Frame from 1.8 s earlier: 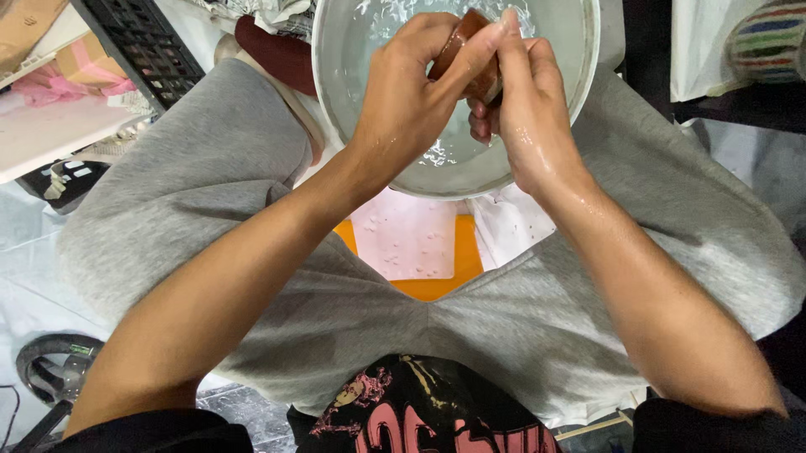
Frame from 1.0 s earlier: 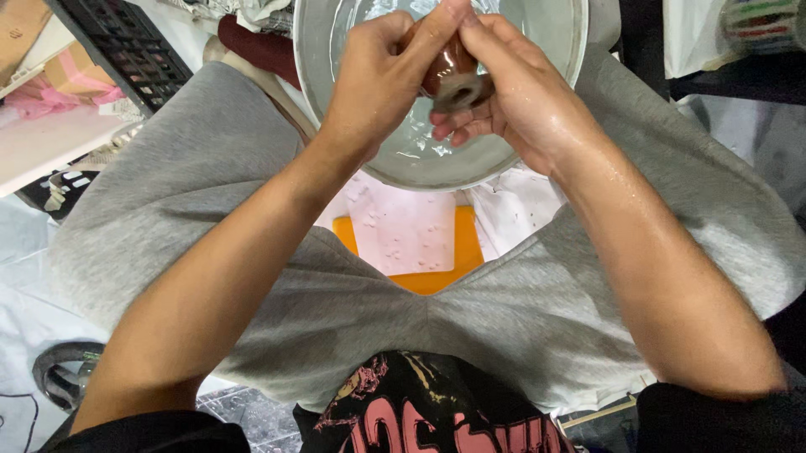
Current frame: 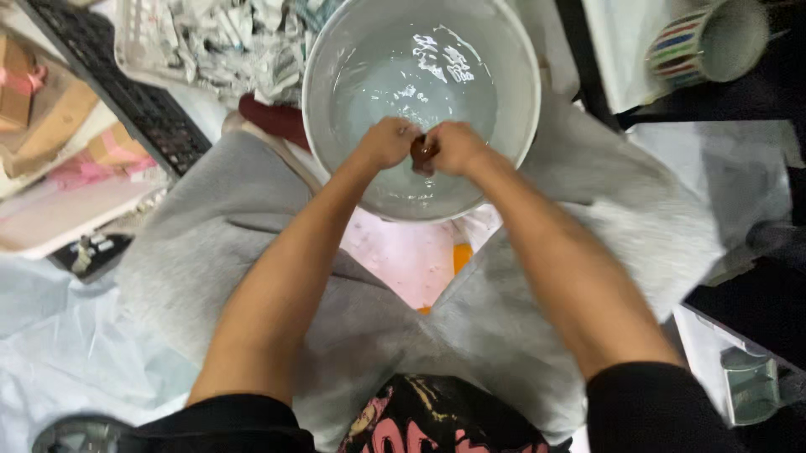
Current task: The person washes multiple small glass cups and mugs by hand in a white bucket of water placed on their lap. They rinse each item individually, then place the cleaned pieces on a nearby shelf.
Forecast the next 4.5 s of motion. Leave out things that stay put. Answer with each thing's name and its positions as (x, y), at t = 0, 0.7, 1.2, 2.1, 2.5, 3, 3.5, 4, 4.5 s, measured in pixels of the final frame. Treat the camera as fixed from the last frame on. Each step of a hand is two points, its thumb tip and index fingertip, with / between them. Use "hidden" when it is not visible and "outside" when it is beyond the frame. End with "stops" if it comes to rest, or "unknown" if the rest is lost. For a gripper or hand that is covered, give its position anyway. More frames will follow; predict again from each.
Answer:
small brown ceramic cup: (424, 152) (425, 128) (426, 106) (428, 74) (427, 81) (407, 131) (409, 104) outside hidden
left hand: (419, 142)/(413, 140) (403, 174)/(401, 139) (451, 139)/(426, 74) (430, 142)/(391, 39) (420, 137)/(366, 51) (356, 53)/(355, 39) (379, 55)/(404, 77) outside unknown
right hand: (425, 170)/(425, 159) (425, 144)/(430, 141) (442, 71)/(421, 83) (424, 73)/(422, 41) (404, 105)/(409, 50) (395, 155)/(397, 132) (397, 139)/(399, 83) (512, 73)/outside (452, 136)/(433, 73)

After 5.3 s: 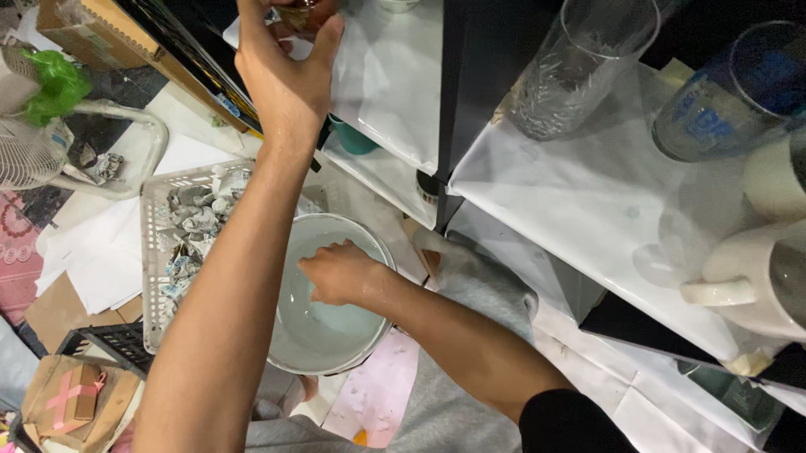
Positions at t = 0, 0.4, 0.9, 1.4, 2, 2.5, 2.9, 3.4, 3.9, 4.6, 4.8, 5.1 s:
small brown ceramic cup: (302, 13) outside stops
clear cut-pattern glass: (579, 69) (579, 69) (579, 69) (579, 69) (480, 37) (250, 238) (302, 259) (326, 278) hidden hidden hidden hidden
glass with blue print: (728, 98) (728, 98) (728, 98) (728, 98) outside (356, 219) (291, 280) (332, 273) (334, 275) (329, 269) (329, 264) hidden
left hand: (338, 18)/outside (228, 193)/(222, 203) (241, 208)/(220, 174) (486, 70)/outside (492, 89)/(464, 63) (263, 253)/(237, 252) (305, 259)/(270, 241) (337, 291)/(308, 275) (327, 300)/(305, 282) (321, 300)/(313, 283) (326, 303)/(318, 287) (324, 302)/(318, 289)
right hand: (319, 293)/(312, 269) (299, 252)/(298, 248) (334, 225)/(331, 194) (524, 92)/outside (572, 48)/(575, 41) (416, 253)/(427, 244) (326, 285)/(330, 274) (364, 294)/(360, 289) (359, 303)/(356, 286) (354, 308)/(354, 286) stops

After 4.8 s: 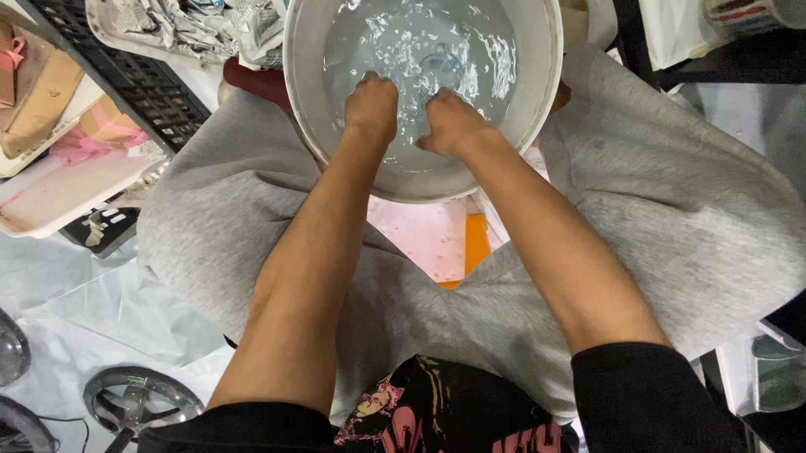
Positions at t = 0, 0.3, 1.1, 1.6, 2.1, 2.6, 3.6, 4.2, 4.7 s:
left hand: (381, 118)/(379, 92) (383, 116)/(382, 95) (396, 29)/(404, 10) (391, 55)/(404, 29) (384, 63)/(396, 38) (407, 59)/outside outside unknown
right hand: (421, 147)/(434, 116) (420, 148)/(432, 121) (479, 37)/(472, 30) (483, 51)/(472, 40) (458, 78)/(459, 66) (459, 85)/(465, 34) outside unknown

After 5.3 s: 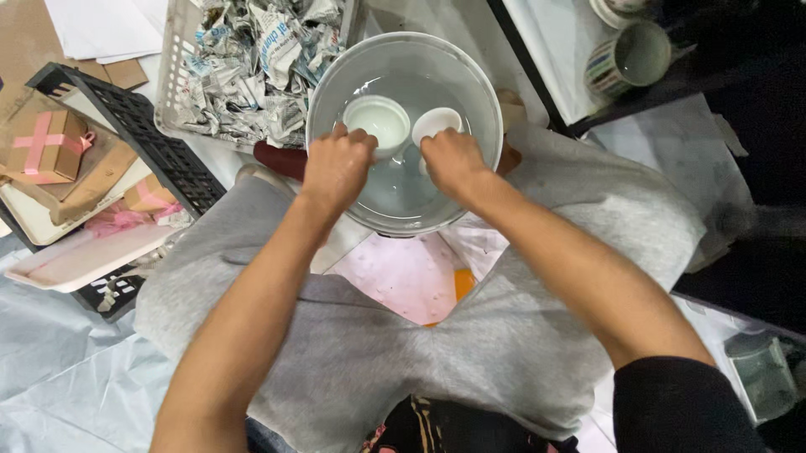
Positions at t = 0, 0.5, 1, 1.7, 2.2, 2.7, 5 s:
pale green mug: (375, 126) (362, 151) (360, 155) (362, 163) (363, 149) hidden hidden
white mug: (437, 128) (437, 145) (435, 151) (437, 169) (433, 171) hidden hidden
left hand: (374, 157)/(368, 150) (358, 176)/(363, 174) (359, 189)/(368, 186) (358, 196)/(361, 194) (362, 180)/(366, 179) (358, 191)/(363, 186) (366, 150)/(370, 145)
right hand: (440, 161)/(434, 152) (431, 178)/(429, 168) (435, 186)/(429, 174) (433, 196)/(433, 189) (425, 198)/(425, 192) (420, 184)/(416, 178) (422, 147)/(421, 148)

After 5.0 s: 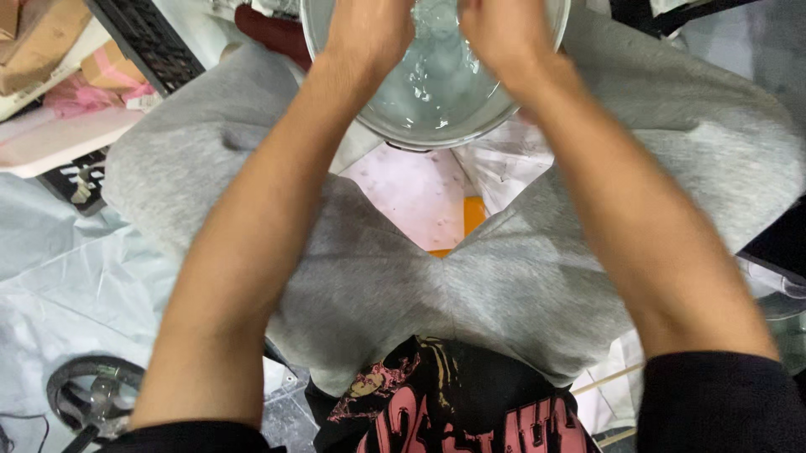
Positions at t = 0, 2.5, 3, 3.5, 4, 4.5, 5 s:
clear textured glass: hidden hidden (459, 51) (404, 27) (405, 31) (398, 41) (398, 57)

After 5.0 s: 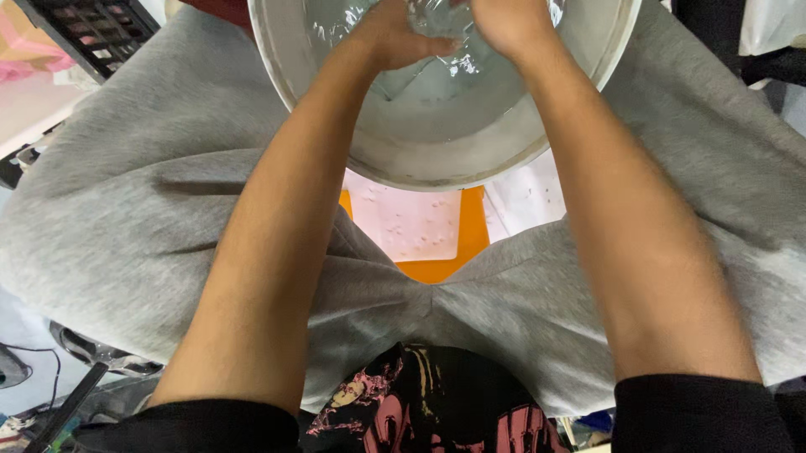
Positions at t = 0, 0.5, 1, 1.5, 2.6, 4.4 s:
clear textured glass: (438, 18) (436, 39) (443, 63) (447, 58) hidden (514, 88)
left hand: (452, 54)/(424, 4) (426, 99)/(420, 53) (405, 106)/(415, 81) (397, 100)/(397, 81) (405, 91)/(390, 71) (497, 146)/(469, 110)

